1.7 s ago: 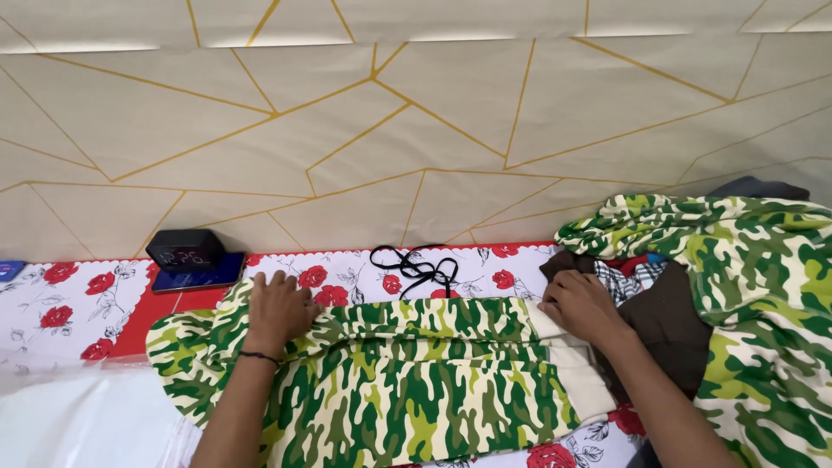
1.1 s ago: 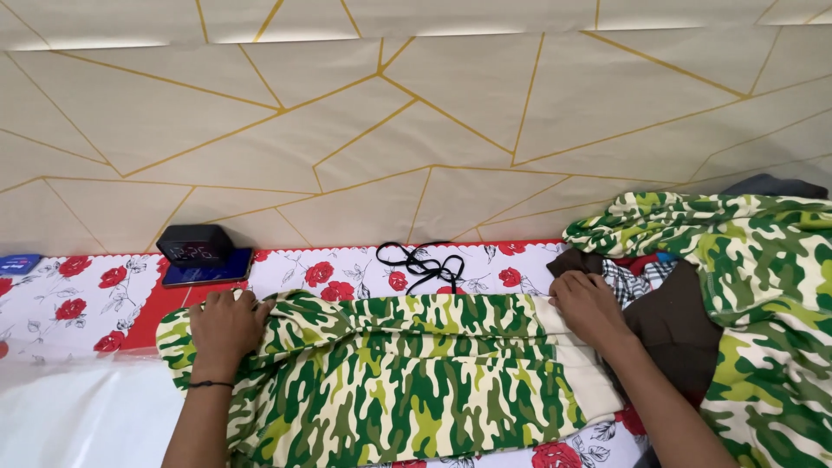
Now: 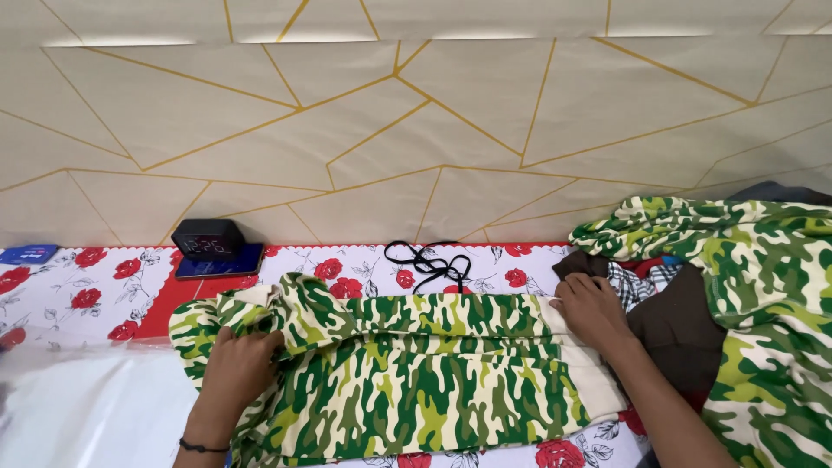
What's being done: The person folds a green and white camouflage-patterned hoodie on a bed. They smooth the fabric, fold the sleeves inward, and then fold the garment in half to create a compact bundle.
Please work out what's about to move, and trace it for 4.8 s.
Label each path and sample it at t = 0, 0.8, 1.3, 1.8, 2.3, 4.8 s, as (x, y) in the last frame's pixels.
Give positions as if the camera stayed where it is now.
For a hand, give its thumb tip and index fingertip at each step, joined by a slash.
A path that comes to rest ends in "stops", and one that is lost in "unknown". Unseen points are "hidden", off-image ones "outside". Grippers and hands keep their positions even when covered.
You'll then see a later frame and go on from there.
left hand: (261, 360)/(276, 353) (331, 292)/(325, 274) (266, 283)/(263, 281) (295, 326)/(235, 302) (284, 318)/(271, 303) (469, 465)/(474, 453)
right hand: (554, 301)/(561, 293) (554, 298)/(561, 295) (553, 297)/(561, 296) (559, 295)/(562, 294) (557, 320)/(558, 301) (545, 454)/(550, 432)

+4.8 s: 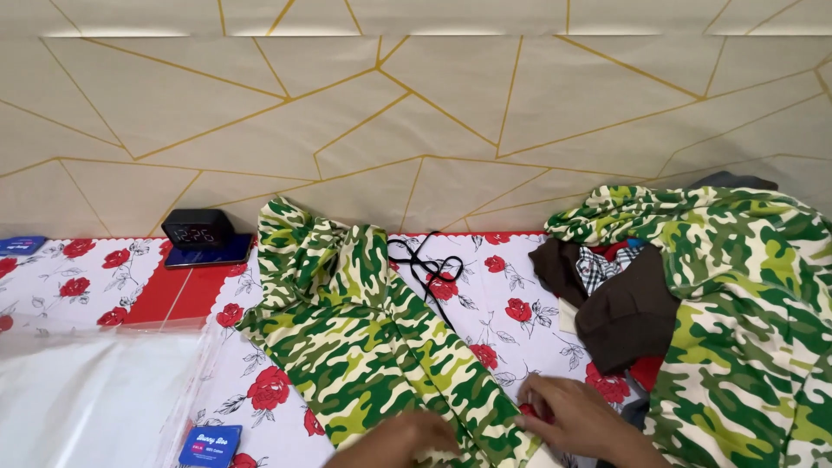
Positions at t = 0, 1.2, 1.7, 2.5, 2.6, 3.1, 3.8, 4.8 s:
green and white camouflage hoodie: (380, 358) (370, 337) (371, 335) (375, 346) stops
left hand: (447, 430)/(451, 420) (362, 212)/(351, 217) (352, 231)/(353, 234) (397, 256)/(378, 235) (395, 255)/(377, 235) (326, 241)/(300, 236) (211, 254)/(204, 257) (156, 323)/(150, 346)
right hand: (519, 423)/(524, 404) (458, 440)/(443, 374) (460, 436)/(443, 374) (471, 457)/(454, 390) (482, 463)/(468, 402) outside/(481, 412) stops

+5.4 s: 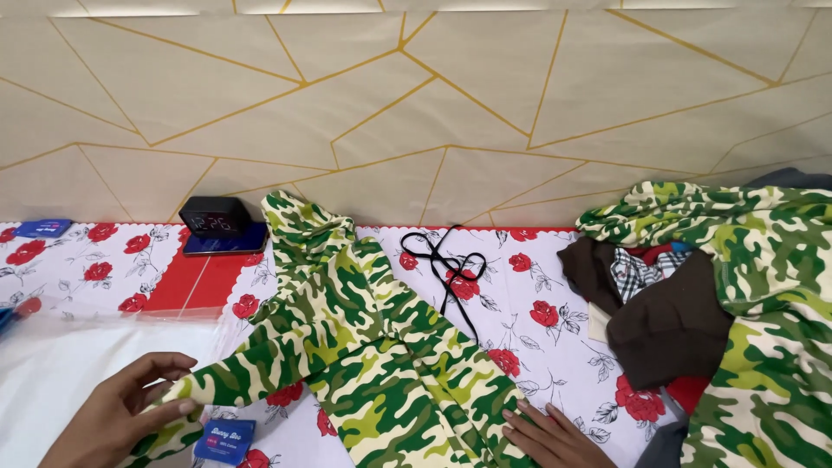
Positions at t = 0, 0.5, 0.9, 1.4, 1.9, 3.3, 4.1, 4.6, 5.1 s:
left hand: (192, 400)/(194, 368) (228, 370)/(200, 360) (352, 242)/(353, 238) (359, 228)/(351, 231) (348, 228)/(335, 237) (314, 298)/(289, 313) (243, 311)/(228, 308) (211, 392)/(204, 401) (161, 338)/(156, 348)
right hand: outside/(499, 427) outside/(499, 426) outside/(501, 425) (516, 467)/(505, 421) outside/(501, 422) outside/(513, 422) outside/(510, 449) outside/(513, 437) outside/(510, 437)

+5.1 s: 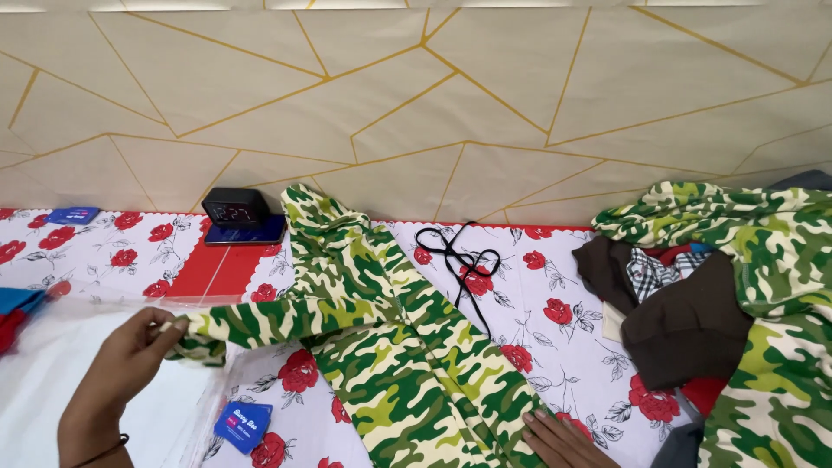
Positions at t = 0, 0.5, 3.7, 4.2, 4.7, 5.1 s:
left hand: (183, 323)/(178, 332) (281, 295)/(283, 282) (384, 226)/(379, 211) (396, 266)/(382, 278) (389, 256)/(387, 246) (429, 266)/(406, 239)

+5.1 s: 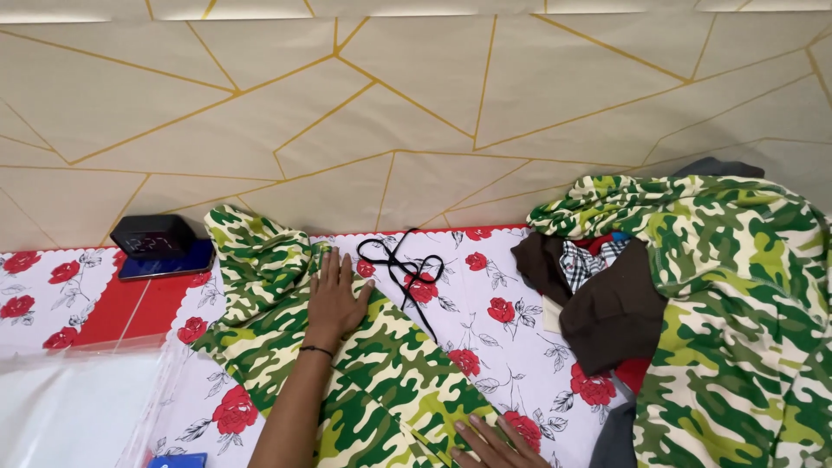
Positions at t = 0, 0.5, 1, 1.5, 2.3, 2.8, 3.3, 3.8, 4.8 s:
left hand: (373, 280)/(347, 253) (363, 273)/(342, 252) (358, 272)/(336, 249) (345, 269)/(337, 251) (346, 270)/(335, 247) (345, 270)/(335, 247) (334, 272)/(329, 250) (305, 255)/(318, 240) (327, 246)/(306, 243)
right hand: outside/(450, 443) outside/(447, 445) (468, 461)/(449, 408) (338, 329)/(350, 289) (402, 415)/(418, 354) outside/(486, 423) (373, 322)/(374, 283) (349, 337)/(363, 296) (350, 338)/(362, 298)

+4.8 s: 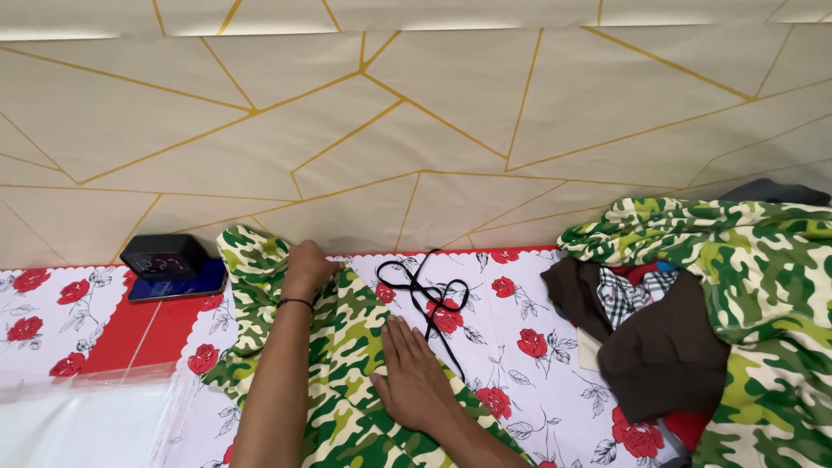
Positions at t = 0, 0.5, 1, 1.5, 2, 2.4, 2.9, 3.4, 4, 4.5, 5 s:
green and white camouflage hoodie: (360, 389) (360, 389) (362, 393) (366, 397) (369, 403) (371, 405) (371, 398) (371, 394) (364, 398) stops
left hand: (343, 266)/(321, 263) (336, 271)/(330, 273) (361, 273)/(356, 271) (371, 308)/(368, 283) (372, 308)/(367, 283) (374, 307)/(369, 281) (374, 306)/(369, 280) (374, 307)/(363, 278) stops
right hand: (369, 374)/(382, 328) (369, 374)/(382, 328) (371, 374)/(383, 330) (361, 382)/(382, 328) (359, 404)/(390, 341) outside/(443, 415) outside/(508, 461) unknown

